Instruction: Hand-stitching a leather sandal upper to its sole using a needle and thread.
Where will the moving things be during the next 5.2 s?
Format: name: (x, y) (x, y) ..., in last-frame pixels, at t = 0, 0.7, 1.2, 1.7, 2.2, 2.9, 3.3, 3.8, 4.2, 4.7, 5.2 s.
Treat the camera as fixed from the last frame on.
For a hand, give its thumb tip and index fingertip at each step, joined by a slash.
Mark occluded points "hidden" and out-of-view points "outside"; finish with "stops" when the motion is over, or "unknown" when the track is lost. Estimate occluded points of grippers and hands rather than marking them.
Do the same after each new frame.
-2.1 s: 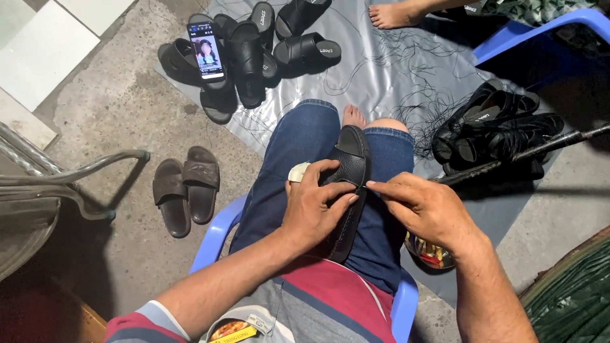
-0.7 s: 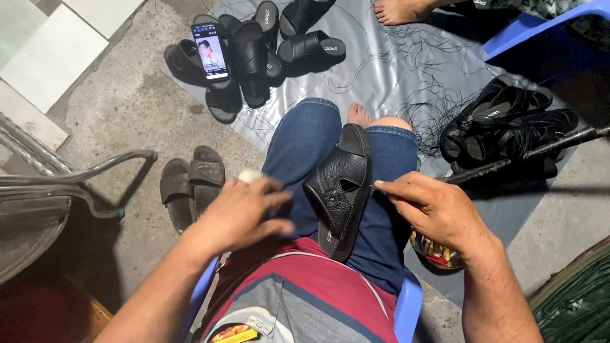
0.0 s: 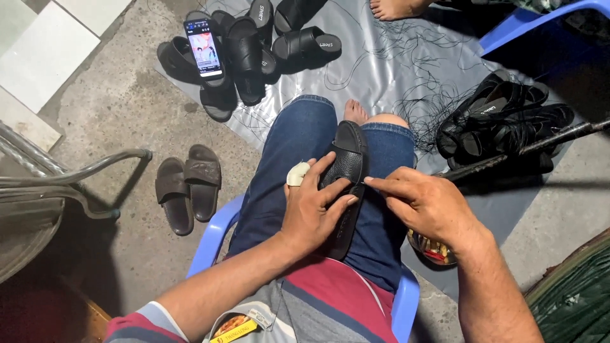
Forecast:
black leather sandal: (347, 183) (348, 184) (348, 185) (350, 183) (346, 182) (346, 180) (346, 181) (341, 185) (356, 169) (357, 184) (370, 191)
brass-handled stitching awl: (365, 183) (365, 183) (365, 183) (367, 183) (368, 183) (366, 182) (369, 183) (375, 183) (394, 180) (394, 172) (409, 174)
left hand: (352, 200)/(347, 186) (351, 199)/(344, 183) (355, 202)/(343, 186) (357, 200)/(361, 151) (357, 203)/(359, 147) (358, 201)/(359, 149) (358, 206)/(358, 152) (324, 220)/(305, 204) (359, 216)/(355, 208) (368, 188)/(367, 179) (385, 182)/(386, 181)
right hand: (387, 197)/(370, 182) (385, 195)/(368, 181) (382, 199)/(369, 183) (385, 200)/(373, 185) (380, 196)/(370, 183) (375, 192)/(367, 184) (376, 191)/(369, 183) (382, 189)/(376, 183) (398, 183)/(396, 175) (401, 174)/(401, 162) (411, 179)/(412, 163)

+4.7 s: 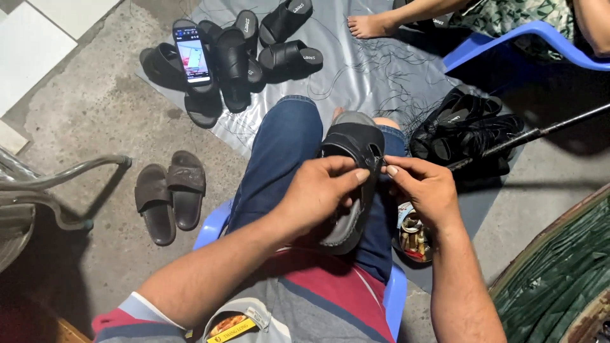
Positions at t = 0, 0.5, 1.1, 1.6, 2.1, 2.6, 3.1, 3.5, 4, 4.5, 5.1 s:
black leather sandal: (355, 176) (366, 182) (366, 178) (346, 176) stops
brass-handled stitching awl: (385, 166) (399, 167) (398, 162) (374, 179) hidden hidden hidden hidden (356, 166) stops
left hand: (368, 176)/(365, 170) (383, 170)/(382, 170) (381, 161)/(379, 165) (334, 201)/(334, 201) (336, 182)/(339, 169) (328, 177)/(328, 171) (333, 174)/(348, 164) (333, 174)/(329, 161) (334, 171)/(332, 158) (333, 169)/(330, 158) (343, 168)/(343, 159)
right hand: (392, 167)/(391, 156) (401, 171)/(401, 157) (404, 167)/(402, 157) (381, 182)/(373, 171) (363, 172)/(353, 166) (364, 173)/(356, 165) (368, 173)/(359, 165) (359, 170)/(356, 166) (364, 171)/(361, 165) (363, 168)/(360, 164) (375, 179)/(362, 167)

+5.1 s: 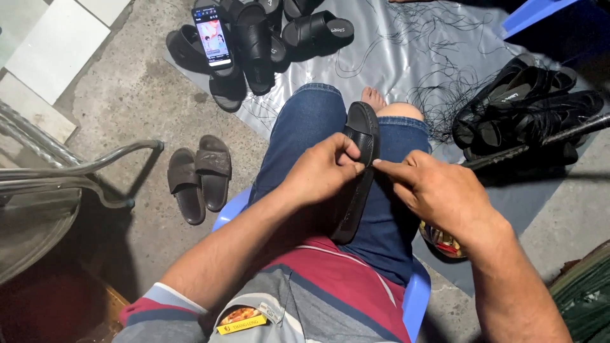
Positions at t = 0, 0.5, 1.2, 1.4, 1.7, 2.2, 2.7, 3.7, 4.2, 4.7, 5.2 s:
black leather sandal: (358, 173) (358, 173) (359, 164) (359, 165) (358, 164) (357, 167) (357, 169) (337, 175) (342, 163) stops
brass-handled stitching awl: (374, 167) (422, 184) (408, 177) (418, 186) (469, 180) (431, 182) (438, 174) (386, 195) (372, 183) (577, 118) (402, 165)
black stitching thread: hidden (382, 173) (379, 167) (382, 171) (401, 171) (386, 168) (386, 169) (357, 186) (339, 176) (368, 181) (397, 186)
left hand: (357, 168)/(357, 157) (360, 167)/(350, 165) (368, 168)/(361, 160) (366, 165)/(360, 159) (366, 166)/(358, 160) (365, 165)/(359, 158) (361, 164)/(359, 159) (304, 201)/(302, 177) (320, 207)/(324, 168) (307, 179)/(308, 167) (326, 190)/(319, 196)
right hand: (394, 183)/(380, 167) (408, 195)/(402, 153) (386, 178)/(389, 163) (400, 196)/(409, 191) (423, 189)/(433, 184) (398, 171)/(398, 171) (412, 170)/(407, 184) (365, 193)/(357, 178) (352, 178)/(347, 171) (575, 103)/(586, 78) (376, 161)/(376, 155)

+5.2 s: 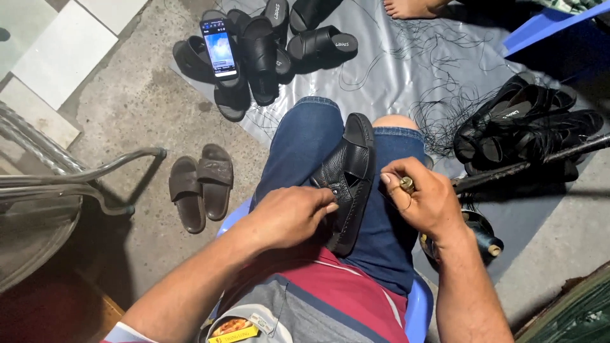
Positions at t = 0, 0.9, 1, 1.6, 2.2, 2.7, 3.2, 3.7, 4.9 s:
black leather sandal: (347, 181) (354, 185) (354, 182) (352, 183) (344, 183) (391, 171) (359, 144) (432, 140) outside
brass-handled stitching awl: (406, 183) (406, 188) (405, 188) (409, 189) (410, 221) (418, 248) (422, 201) (493, 263) outside
black stitching thread: (400, 204) (373, 178) (370, 178) (369, 179) hidden hidden hidden hidden hidden
left hand: (330, 206)/(322, 211) (358, 198)/(340, 176) (354, 189)/(343, 179) (345, 195)/(353, 184) (323, 219)/(319, 194) (381, 244)/(386, 199) (272, 230)/(282, 247) (353, 325)/(341, 223) outside
right hand: (379, 178)/(380, 172) (383, 175)/(378, 171) (381, 176)/(377, 172) (381, 180)/(377, 175) (394, 204)/(399, 189) (386, 237)/(424, 199) (400, 189)/(399, 155) (458, 267)/(452, 168) outside

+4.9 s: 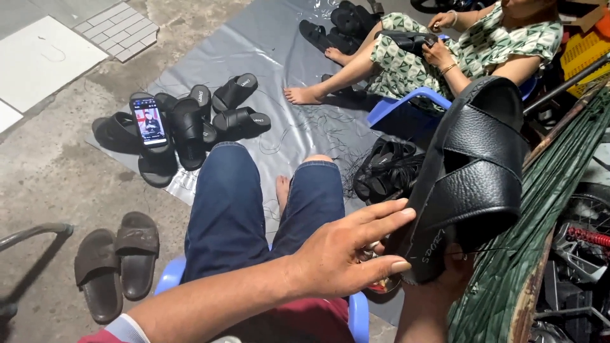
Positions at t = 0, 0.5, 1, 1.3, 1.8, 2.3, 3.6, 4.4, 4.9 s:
black leather sandal: (469, 176) (304, 200) (281, 212) (290, 213) (286, 213) (291, 206) (294, 193) stops
brass-handled stitching awl: (472, 253) (333, 245) (301, 256) (304, 259) (338, 225) (314, 203) (315, 198) (308, 192) (308, 193)
left hand: (399, 265)/(411, 213) (229, 252)/(229, 261) (260, 223)/(260, 216) (294, 228)/(291, 216) (283, 224)/(280, 211) (305, 255)/(287, 214) (289, 205)/(300, 174) (295, 192)/(297, 166) (293, 193)/(296, 167)
right hand: (447, 242)/(451, 213) (314, 243)/(330, 215) (282, 258)/(300, 238) (288, 269)/(303, 240) (321, 222)/(321, 208) (288, 203)/(307, 186) (325, 208)/(317, 195) (322, 200)/(309, 191) (321, 203)/(310, 192)

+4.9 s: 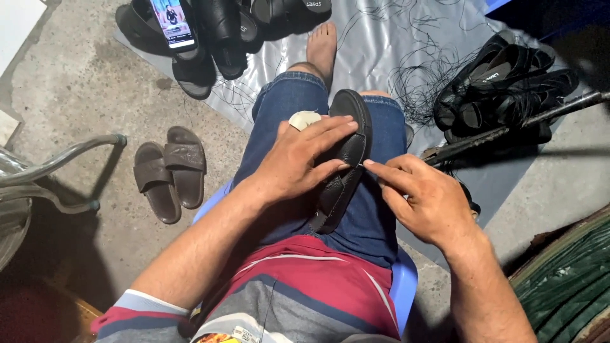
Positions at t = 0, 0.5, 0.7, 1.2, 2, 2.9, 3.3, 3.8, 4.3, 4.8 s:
black leather sandal: (343, 160) (342, 160) (343, 159) (347, 159) (340, 175) (336, 163) (335, 166) (342, 159) (340, 159) (339, 162)
brass-handled stitching awl: (366, 166) (363, 166) (364, 165) (366, 165) (367, 163) (366, 166) (361, 167) (361, 165) (354, 167) (403, 177)
left hand: (343, 164)/(353, 127) (342, 166)/(352, 128) (345, 164)/(357, 124) (351, 168)/(359, 132) (374, 147)/(370, 139) (319, 202)/(311, 179) (300, 208)/(302, 198) (345, 188)/(350, 177) (333, 175)/(324, 159) (328, 172)/(333, 167)
right hand: (383, 185)/(369, 165) (380, 187)/(367, 166) (381, 186)/(368, 164) (382, 188)/(369, 165) (385, 187)/(372, 170) (371, 175)/(371, 165) (372, 173)/(369, 166) (372, 171)/(372, 163) (368, 173)/(368, 165) (407, 199)/(385, 167)

